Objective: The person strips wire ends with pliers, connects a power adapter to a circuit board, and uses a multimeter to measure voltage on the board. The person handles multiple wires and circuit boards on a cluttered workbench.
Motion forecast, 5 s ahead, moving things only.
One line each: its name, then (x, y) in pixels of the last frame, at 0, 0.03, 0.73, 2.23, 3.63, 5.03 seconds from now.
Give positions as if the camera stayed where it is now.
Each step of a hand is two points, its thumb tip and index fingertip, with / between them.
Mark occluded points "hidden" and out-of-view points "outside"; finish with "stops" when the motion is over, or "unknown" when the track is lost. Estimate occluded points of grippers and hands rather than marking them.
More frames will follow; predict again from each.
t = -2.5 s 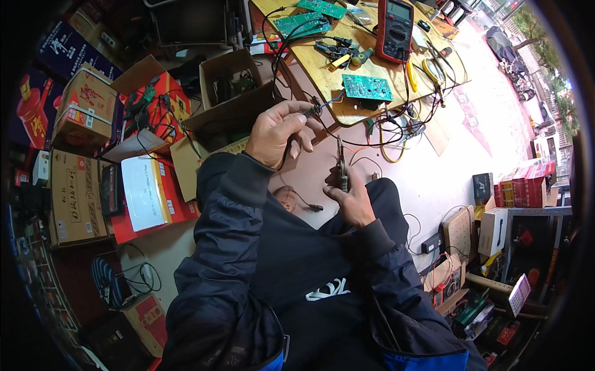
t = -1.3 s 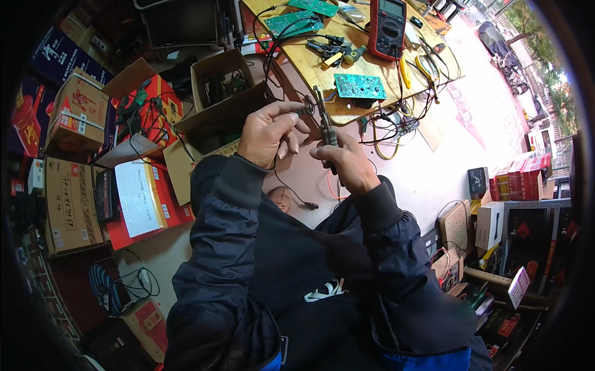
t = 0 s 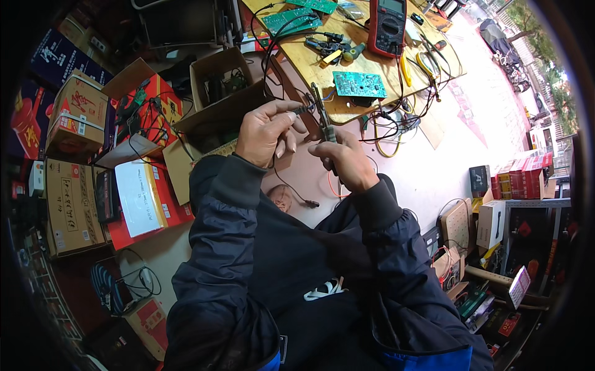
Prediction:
green-handled wire stripper pliers: (325, 122) (325, 123) (329, 175) (481, 248) (395, 103) (398, 124)
thin black cable with connector: (275, 163) (275, 163) (278, 138) hidden hidden hidden
left hand: (290, 114)/(300, 108) (290, 114)/(300, 108) (270, 123)/(284, 96) (285, 150)/(295, 145) (328, 105)/(327, 106) (340, 128)/(342, 123)
right hand: (314, 149)/(316, 146) (314, 149)/(316, 146) (314, 200)/(313, 173) (474, 245)/(471, 249) (366, 116)/(376, 110) (360, 137)/(373, 127)

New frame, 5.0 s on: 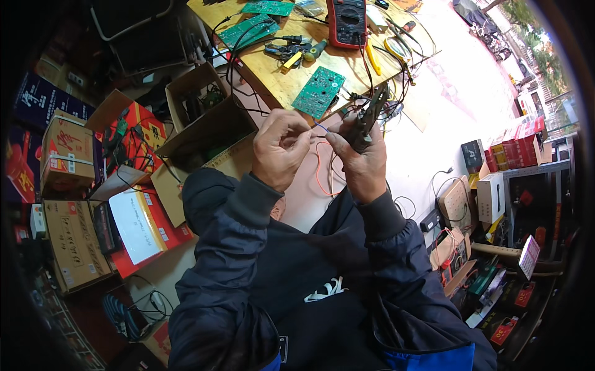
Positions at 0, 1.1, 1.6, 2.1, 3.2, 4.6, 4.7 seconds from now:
green-handled wire stripper pliers: (369, 118) (361, 124) (360, 118) (355, 141) (350, 147) (361, 128) (360, 126)
green circuit board with small fan: (319, 92) (318, 94) (318, 92) (319, 92) (322, 95) (328, 100) (327, 99)
left hand: (310, 132)/(310, 126) (308, 133)/(306, 132) (323, 128)/(326, 120) (323, 124)/(328, 119) (319, 129)/(324, 127) (316, 132)/(315, 126) (314, 130)/(314, 126)
right hand: (331, 137)/(344, 125) (334, 140)/(344, 127) (341, 137)/(351, 116) (362, 162)/(369, 134) (354, 168)/(354, 151) (323, 148)/(337, 136) (324, 139)/(340, 134)

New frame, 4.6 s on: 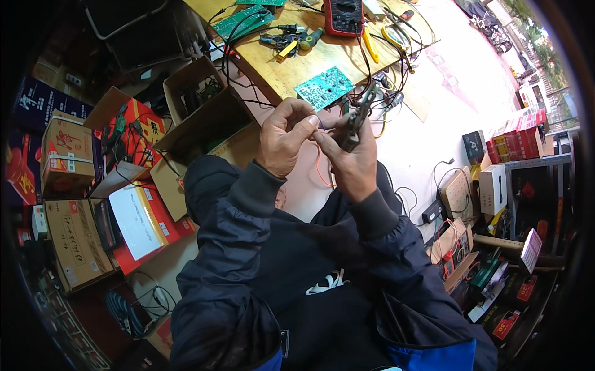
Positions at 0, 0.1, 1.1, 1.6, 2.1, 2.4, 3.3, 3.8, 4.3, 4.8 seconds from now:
green-handled wire stripper pliers: (359, 116) (358, 114) (340, 131) (339, 128) (339, 128) (339, 129) (382, 117) (375, 99) (366, 68) (359, 66)
green circuit board with small fan: (324, 88) (324, 87) (326, 84) (326, 83) (325, 84) (325, 84) (326, 84) (324, 86) (316, 71) (316, 72)
left hand: (313, 120)/(313, 114) (311, 119)/(311, 114) (317, 113)/(320, 107) (313, 110)/(319, 104) (313, 110)/(317, 106) (313, 110)/(317, 106) (310, 112)/(314, 107) (295, 110)/(297, 107) (286, 97)/(283, 87) (290, 96)/(288, 88)
right hand: (321, 136)/(335, 124) (321, 127)/(338, 122) (345, 154)/(352, 128) (342, 149)/(349, 125) (346, 150)/(352, 122) (346, 150)/(352, 125) (362, 131)/(362, 121) (356, 112)/(364, 104) (358, 87)/(367, 77) (352, 87)/(365, 77)

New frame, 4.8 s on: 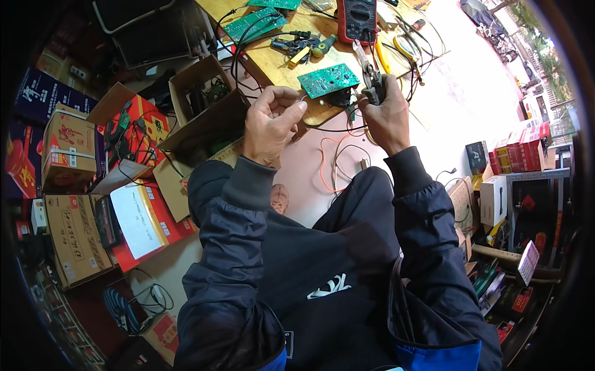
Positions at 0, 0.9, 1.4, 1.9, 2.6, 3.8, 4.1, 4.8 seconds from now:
green-handled wire stripper pliers: (370, 76) (374, 66) (439, 130) (402, 242) (382, 251) stops
black power cord with two-pin plug: (346, 131) (346, 131) (346, 131) (346, 131) (346, 131) (346, 131) (346, 131) (368, 138)
left hand: (301, 104)/(299, 95) (282, 89)/(290, 90) (264, 106)/(267, 107) (249, 135)/(249, 136) (179, 153)/(175, 154) (246, 161)/(236, 153) (253, 162)/(242, 152) (278, 162)/(264, 151)
right hand: (363, 97)/(376, 87) (354, 82)/(362, 80) (413, 132)/(423, 135) (396, 250)/(394, 250) (368, 257)/(368, 256) (353, 180)/(361, 179) (356, 177)/(355, 178) (365, 141)/(356, 139)

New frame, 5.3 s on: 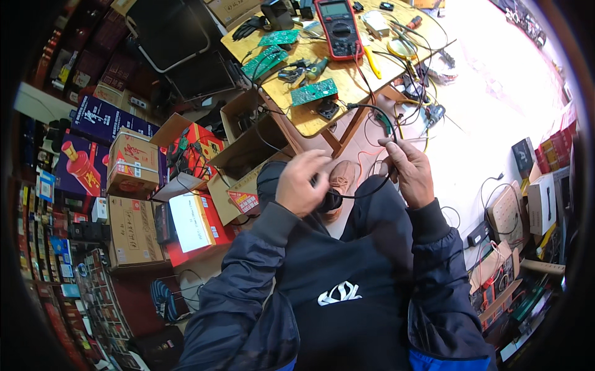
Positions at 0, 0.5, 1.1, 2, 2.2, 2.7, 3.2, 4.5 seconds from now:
green circuit board with small fan: (313, 92) (313, 92) (313, 92) (321, 92) (319, 89) (308, 71) (313, 87) (336, 82)
black power cord with two-pin plug: (390, 162) (393, 156) (390, 165) (386, 239) (394, 240) (425, 234) (424, 238) (421, 218)
short black cable piece with connector: (296, 65) (296, 65) (230, 107) hidden hidden hidden hidden hidden
left hand: (324, 173)/(326, 163) (278, 73)/(279, 70) (230, 126)/(229, 124) (325, 107)/(317, 79) (323, 101)/(316, 82) (317, 75)/(308, 66) (323, 95)/(310, 81) (243, 73)/(246, 65)
right hand: (392, 145)/(380, 144) (392, 155)/(389, 151) (395, 164)/(396, 152) (407, 204)/(394, 199) (426, 210)/(409, 204) (502, 219)/(493, 212) (502, 226)/(497, 214) (461, 207)/(473, 199)

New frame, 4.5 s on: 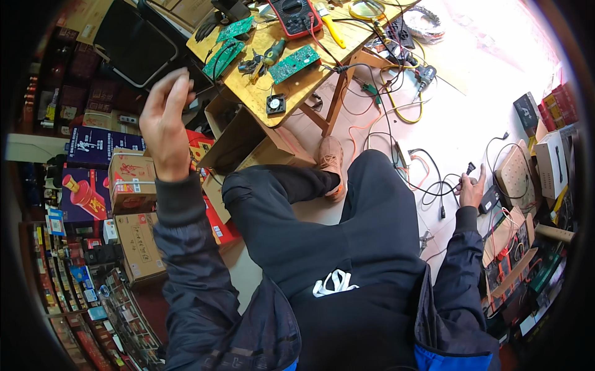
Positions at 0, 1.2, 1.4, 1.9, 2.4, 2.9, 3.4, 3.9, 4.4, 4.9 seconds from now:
black power cord with two-pin plug: (423, 190) (393, 184) (384, 187) (377, 184) (383, 189) (382, 193) (385, 200) (391, 198) (392, 196) (409, 156)
left hand: (184, 83)/(189, 73) (238, 165)/(235, 161) (237, 163)/(235, 160) (230, 165)/(231, 164) (233, 161)/(233, 160) (232, 160)/(233, 159) (232, 157)/(233, 159) (232, 159)/(233, 158) (236, 162)/(235, 159) (359, 183)/(362, 170)
right hand: (465, 175)/(477, 164) (434, 166)/(433, 169) (425, 166)/(425, 167) (409, 163)/(410, 163) (418, 186)/(425, 185) (416, 168)/(415, 174) (429, 171)/(422, 173) (439, 183)/(440, 178) (443, 183)/(446, 178) (428, 165)/(430, 160)

